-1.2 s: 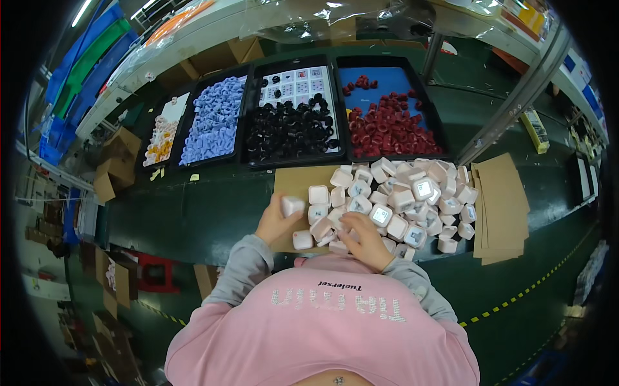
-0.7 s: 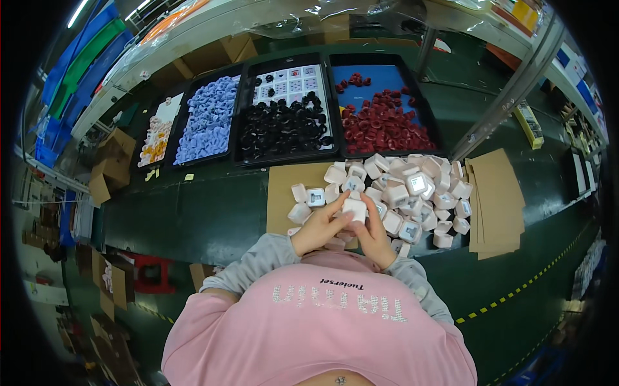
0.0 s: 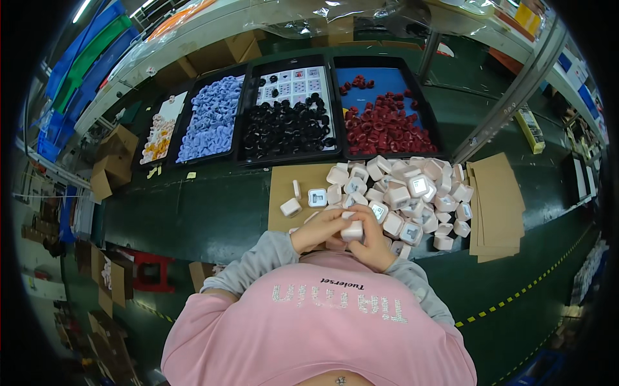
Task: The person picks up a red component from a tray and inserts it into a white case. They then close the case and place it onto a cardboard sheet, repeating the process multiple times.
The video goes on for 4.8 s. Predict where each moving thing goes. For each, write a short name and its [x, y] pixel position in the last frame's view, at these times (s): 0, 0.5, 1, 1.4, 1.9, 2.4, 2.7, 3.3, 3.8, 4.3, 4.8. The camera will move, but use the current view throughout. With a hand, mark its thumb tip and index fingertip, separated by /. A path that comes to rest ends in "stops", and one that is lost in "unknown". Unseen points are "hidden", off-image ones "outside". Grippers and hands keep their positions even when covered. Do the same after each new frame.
white hinged case: [352, 230] [349, 225] [355, 216] [352, 221] [359, 222] [357, 225] [357, 219] [351, 211] [340, 215] hidden hidden
white hinged case: hidden hidden hidden hidden hidden hidden hidden [313, 218] [305, 220] [354, 218] [352, 223]
left hand: [346, 226]/[353, 210] [339, 228]/[351, 207] [350, 231]/[349, 200] [346, 235]/[352, 206] [350, 231]/[357, 216] [351, 233]/[350, 219] [344, 223]/[344, 211] [314, 238]/[307, 226] [310, 237]/[306, 213] [351, 230]/[359, 201] [341, 228]/[352, 209]
right hand: [351, 239]/[353, 214] [358, 220]/[357, 206] [356, 218]/[359, 205] [346, 225]/[355, 210] [370, 208]/[350, 220] [368, 209]/[348, 218] [368, 207]/[349, 216] [360, 222]/[367, 201] [347, 226]/[348, 207] [354, 221]/[359, 198] [353, 221]/[354, 207]

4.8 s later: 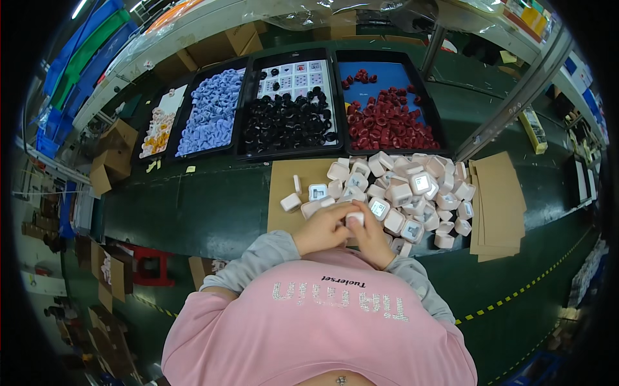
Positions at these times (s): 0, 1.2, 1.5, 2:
white hinged case: [354, 220] [348, 217] [349, 209] [342, 198]
left hand: [342, 224]/[354, 205] [344, 215]/[341, 201] [348, 152]/[345, 127] [309, 228]/[301, 205]
right hand: [354, 218]/[356, 203] [370, 205]/[353, 207] [368, 208]/[369, 196] [349, 206]/[357, 190]

